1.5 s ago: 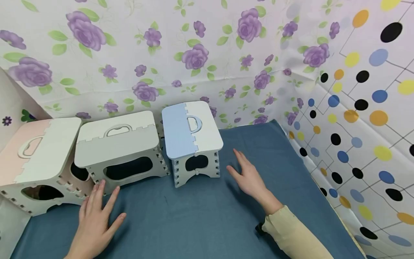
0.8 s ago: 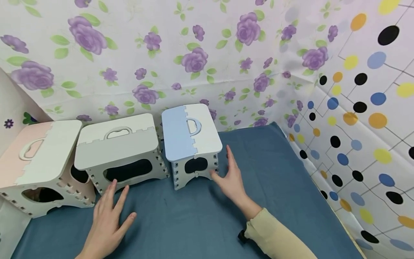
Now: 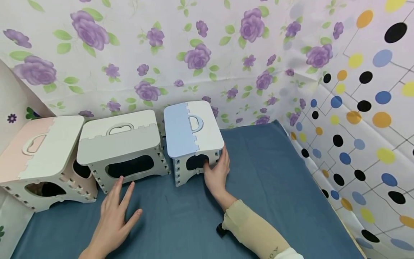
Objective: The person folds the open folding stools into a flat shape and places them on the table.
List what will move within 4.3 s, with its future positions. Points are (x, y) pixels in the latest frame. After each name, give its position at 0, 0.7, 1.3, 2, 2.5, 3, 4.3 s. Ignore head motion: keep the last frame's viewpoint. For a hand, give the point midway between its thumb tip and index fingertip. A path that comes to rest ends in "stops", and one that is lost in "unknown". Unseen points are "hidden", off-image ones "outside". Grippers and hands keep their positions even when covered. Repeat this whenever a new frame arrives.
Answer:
blue and white folding stool: (194, 142) (196, 143) (200, 146) (204, 149) (205, 150) (209, 153) (212, 165)
left hand: (138, 195) (140, 195) (146, 195) (152, 191) (152, 192) (156, 189) (165, 182)
right hand: (213, 151) (213, 152) (219, 156) (222, 159) (224, 160) (229, 162) (237, 164)

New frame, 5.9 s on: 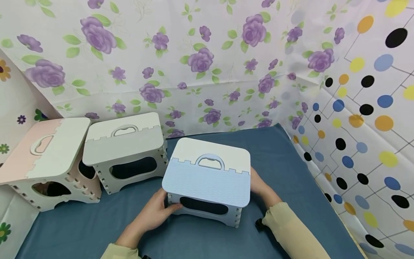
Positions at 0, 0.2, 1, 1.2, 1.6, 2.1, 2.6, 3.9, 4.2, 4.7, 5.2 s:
blue and white folding stool: (207, 180) (206, 180) (205, 181) (206, 178) (209, 173) (209, 170) stops

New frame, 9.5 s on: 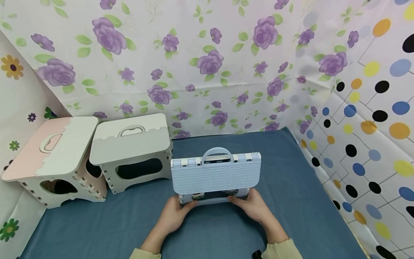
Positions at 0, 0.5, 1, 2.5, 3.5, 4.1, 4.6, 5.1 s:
left hand: (195, 194) (195, 193) (194, 194) (184, 191) stops

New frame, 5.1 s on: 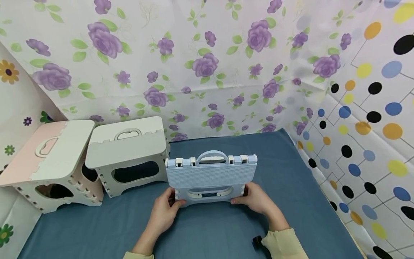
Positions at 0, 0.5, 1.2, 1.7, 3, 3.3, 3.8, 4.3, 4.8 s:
blue and white folding stool: (211, 179) (212, 176) (224, 179) (228, 181) (244, 176) (257, 172) (272, 165) (275, 163) (275, 163)
left hand: (183, 193) (185, 193) (200, 193) (206, 194) (212, 201) stops
right hand: (228, 190) (231, 189) (248, 190) (252, 191) (271, 192) (281, 187) (295, 180) (299, 177) (300, 177)

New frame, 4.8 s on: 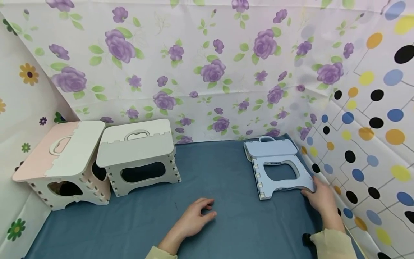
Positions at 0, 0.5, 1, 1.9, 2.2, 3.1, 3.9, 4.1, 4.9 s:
left hand: (213, 204) (208, 201) (172, 189) (123, 187) (116, 185) (114, 178) (112, 170) (112, 165) (123, 170)
right hand: (304, 182) (294, 173) (277, 168) (251, 167) (242, 169) (225, 171) (200, 176) (198, 175) (192, 178)

